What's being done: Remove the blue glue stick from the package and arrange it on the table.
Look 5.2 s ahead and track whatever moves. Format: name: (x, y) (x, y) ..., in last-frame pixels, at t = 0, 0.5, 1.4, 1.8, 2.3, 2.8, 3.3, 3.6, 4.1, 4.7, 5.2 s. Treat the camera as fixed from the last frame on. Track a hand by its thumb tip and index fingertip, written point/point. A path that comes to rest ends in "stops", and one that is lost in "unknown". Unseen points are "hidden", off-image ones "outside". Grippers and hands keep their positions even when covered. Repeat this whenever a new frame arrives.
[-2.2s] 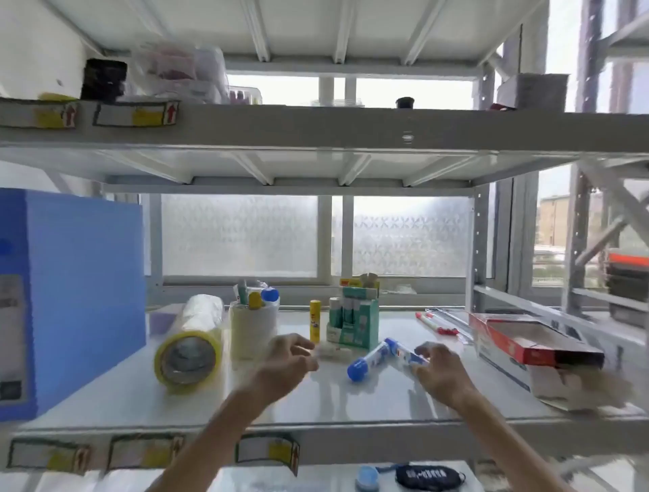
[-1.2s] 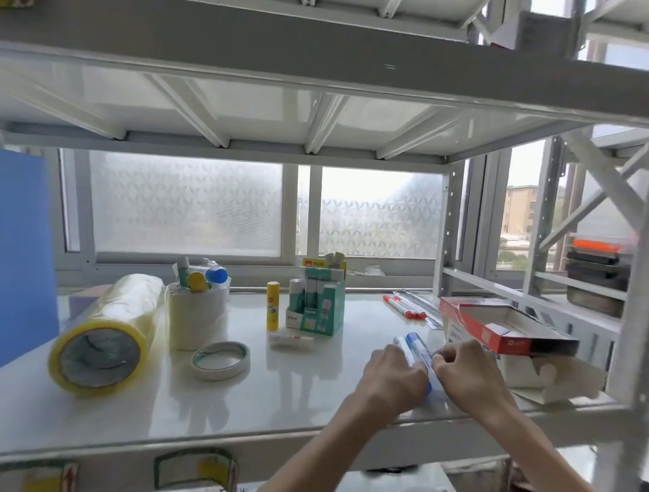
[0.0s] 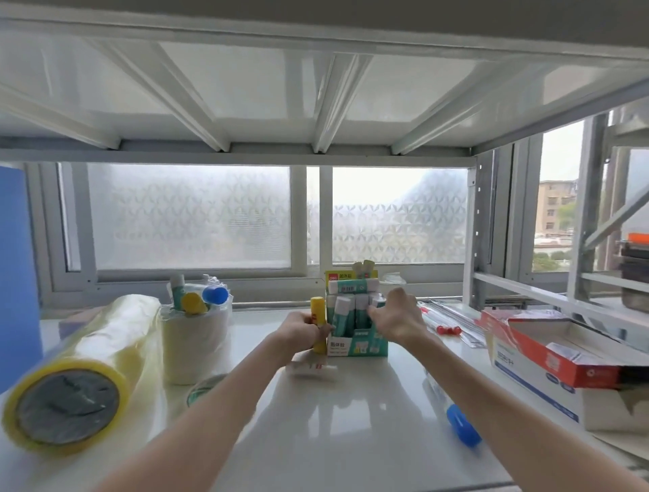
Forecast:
blue-capped glue bottle: (215, 294) (215, 294) (215, 294) (215, 294) (215, 294) (215, 294) (327, 287) (339, 286) stops
yellow glue stick: (318, 323) (369, 324) (372, 329) stops
yellow glue stick: (193, 302) (193, 302) (193, 302) (193, 302) (193, 302) (193, 302) (309, 292) (321, 290) stops
green glue stick display box: (357, 323) (407, 324) (411, 317) stops
white glue stick: (311, 368) (311, 370) (309, 374) hidden hidden hidden hidden hidden (409, 400) stops
thin white tape roll: (205, 391) (205, 391) (237, 403) (252, 409) (371, 414) (364, 411) stops
wrapped stack of white tape rolls: (196, 343) (196, 343) (196, 343) (196, 343) (196, 343) (195, 332) (310, 325) (322, 326) stops
long pack of yellow tape rolls: (86, 373) (86, 373) (86, 373) (86, 373) (86, 373) (86, 373) (86, 373) (86, 373) (80, 374) (228, 367) (264, 370)
green and white glue stick: (177, 291) (177, 291) (177, 291) (177, 291) (177, 291) (177, 291) (296, 283) (311, 279) stops
green and white glue stick: (353, 286) (405, 287) stops
left hand: (329, 330)/(332, 332) (379, 331)/(374, 332) (249, 366)/(258, 343) (270, 401)/(254, 378) (359, 375)/(309, 341) (232, 331)/(168, 339) (333, 323)/(292, 323) (296, 316)/(284, 315) (66, 343)/(88, 365) (220, 330)/(238, 347) (256, 325)/(247, 333)
right hand: (371, 306)/(377, 318) (423, 307)/(435, 317) (310, 371)/(318, 379) (408, 387)/(401, 368) (402, 381)/(404, 368) (374, 374)/(377, 378) (387, 362)/(389, 376) (358, 355)/(360, 366) (87, 350)/(104, 367) (245, 348)/(236, 377) (297, 346)/(317, 396)

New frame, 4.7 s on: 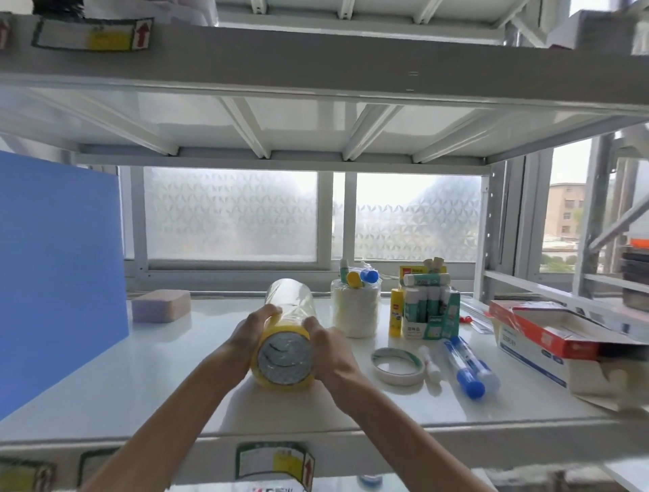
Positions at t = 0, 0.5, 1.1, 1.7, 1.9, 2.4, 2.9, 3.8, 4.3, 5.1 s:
blue-capped glue bottle: (462, 370) (462, 370) (470, 372) (467, 328) (468, 327) (470, 327) (472, 326) (488, 338) stops
blue-capped glue bottle: (476, 365) (476, 365) (482, 345) (486, 328) stops
blue-capped glue bottle: (369, 276) (369, 276) (369, 276) (369, 276) (369, 276) (369, 276) (369, 276) (369, 276) (365, 273) (523, 314)
long pack of yellow tape rolls: (286, 335) (320, 336) (312, 337) stops
left hand: (281, 306)/(289, 322) (310, 303)/(297, 310) (447, 359)/(473, 351) (469, 347)/(472, 336) (477, 357)/(471, 337) (477, 360)/(470, 339) (485, 359)/(464, 342) (404, 309)/(399, 296) (347, 289)/(345, 275) (523, 333)/(510, 326)
right hand: (304, 318)/(295, 341) (347, 316)/(364, 352) (473, 364)/(491, 361) (487, 360)/(489, 362) (482, 365)/(479, 352) (487, 367)/(479, 352) (475, 366)/(478, 352) (507, 383)/(513, 354) (364, 276)/(370, 259) (513, 264)/(525, 272)

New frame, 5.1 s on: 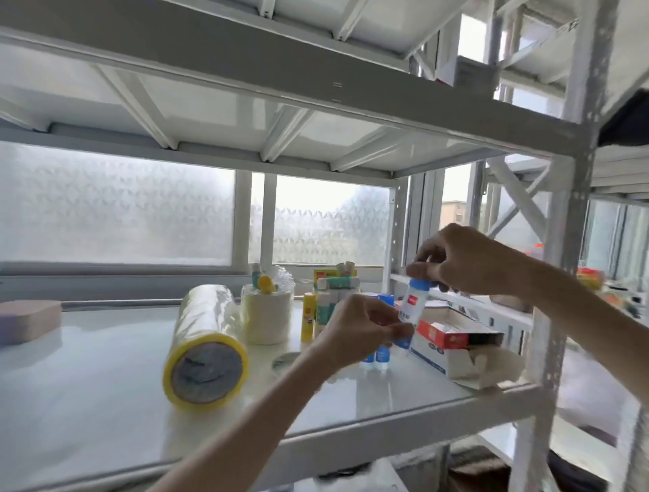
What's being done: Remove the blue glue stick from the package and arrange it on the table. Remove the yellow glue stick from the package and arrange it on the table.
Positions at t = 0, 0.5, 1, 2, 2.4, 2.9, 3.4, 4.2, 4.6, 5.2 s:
blue-capped glue bottle: (412, 312) (424, 327) (403, 326) (383, 312) stops
yellow glue stick: (307, 318) (307, 318) (307, 318) (307, 318) (307, 318) (307, 318) (306, 312) (292, 299) (287, 280) (288, 324)
yellow glue stick: (266, 284) (266, 284) (266, 284) (266, 284) (256, 273) (268, 261) (260, 284) (269, 281) (274, 282) (262, 324)
left hand: (411, 330)/(402, 324) (353, 361)/(339, 338) (314, 397)/(309, 383) (235, 323)/(238, 320) (252, 278)/(249, 263) (274, 267)/(261, 265) (266, 283)/(262, 264) (258, 276)/(260, 274) (277, 296)/(277, 275) (261, 330)/(271, 312)
right hand: (403, 268)/(413, 275) (415, 302)/(416, 299) (399, 303)/(397, 293) (305, 287)/(294, 284) (259, 278)/(255, 280) (305, 266)/(306, 270) (303, 301)/(307, 293) (299, 281)/(298, 279) (297, 260)/(296, 263) (287, 308)/(286, 300)

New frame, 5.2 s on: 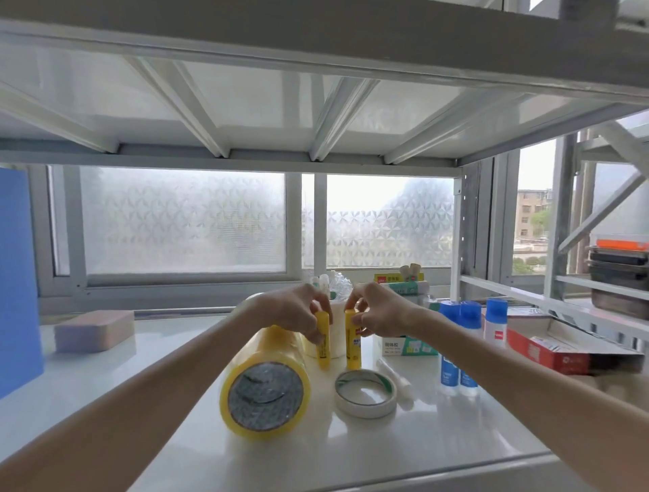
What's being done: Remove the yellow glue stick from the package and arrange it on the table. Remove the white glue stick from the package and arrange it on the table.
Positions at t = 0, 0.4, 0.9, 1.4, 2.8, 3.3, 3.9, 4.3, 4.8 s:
yellow glue stick: (353, 339) (348, 340) (344, 344) (339, 344) (343, 361) stops
yellow glue stick: (323, 339) (327, 339) (328, 351) (324, 347) (328, 365) stops
white glue stick: (394, 377) (394, 377) (394, 377) (394, 377) (394, 377) (393, 366) (392, 353) (418, 340) (393, 380)
white glue stick: (323, 283) (323, 283) hidden hidden (370, 286) (429, 293) (443, 296) (438, 340) (404, 380)
left hand: (322, 345)/(332, 324) (328, 324)/(340, 314) (330, 328)/(338, 313) (328, 341)/(336, 304) (319, 291)/(317, 279) (418, 380)/(418, 363) (415, 366)/(403, 352) (434, 319)/(433, 334) (382, 384)/(376, 370)
right hand: (349, 319)/(347, 310) (342, 320)/(342, 312) (338, 321)/(339, 315) (341, 339)/(335, 309) (365, 271)/(365, 260) (427, 274)/(418, 268) (443, 284)/(433, 268) (440, 327)/(434, 307) (393, 386)/(395, 363)

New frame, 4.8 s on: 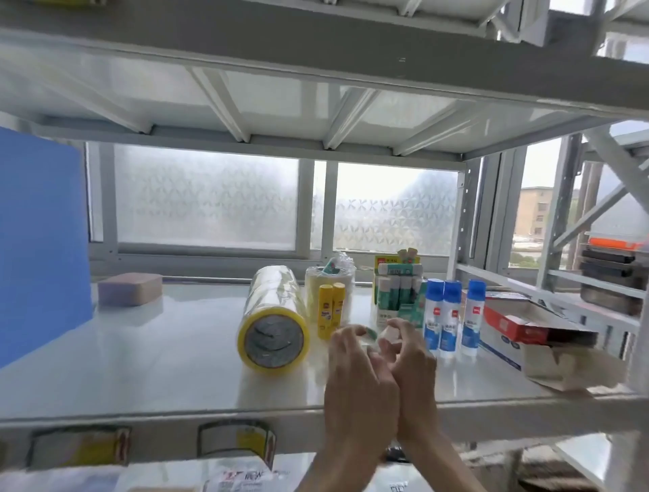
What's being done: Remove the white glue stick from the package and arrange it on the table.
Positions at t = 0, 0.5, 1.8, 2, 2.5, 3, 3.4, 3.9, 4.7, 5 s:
white glue stick: (378, 330) (360, 357) (374, 334) (381, 335) (381, 337) stops
left hand: (370, 332)/(366, 322) (361, 377)/(367, 362) (377, 352)/(375, 344) (380, 351)/(382, 342) (381, 354)/(385, 344) (382, 353)/(385, 347) (382, 354)/(385, 343) (383, 356)/(384, 350) (343, 265)/(328, 262) (340, 252)/(337, 252)
right hand: (381, 340)/(384, 323) (391, 326)/(394, 309) (370, 354)/(377, 337) (389, 355)/(390, 332) (387, 350)/(391, 338) (383, 349)/(388, 337) (388, 352)/(392, 335) (386, 356)/(395, 333) (416, 219)/(407, 222) (419, 256)/(414, 257)

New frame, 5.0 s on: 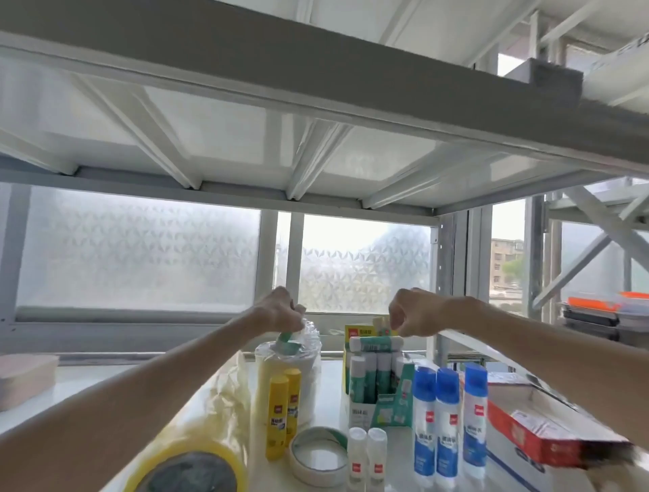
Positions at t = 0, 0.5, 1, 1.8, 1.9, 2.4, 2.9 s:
green and white glue stick: (289, 329) (374, 349) (368, 378) stops
green and white glue stick: (376, 344) (399, 319) (389, 362) (389, 376) stops
left hand: (301, 325)/(297, 325) (379, 351)/(378, 325) (372, 364)/(374, 355) (373, 363)/(370, 361) (377, 363)/(372, 363) (342, 344)/(340, 339) (243, 357)/(228, 353)
right hand: (399, 330)/(392, 332) (390, 314)/(386, 319) (391, 342)/(387, 345) (385, 367)/(386, 362) (387, 367)/(386, 361) (375, 343)/(374, 344) (321, 350)/(329, 353)

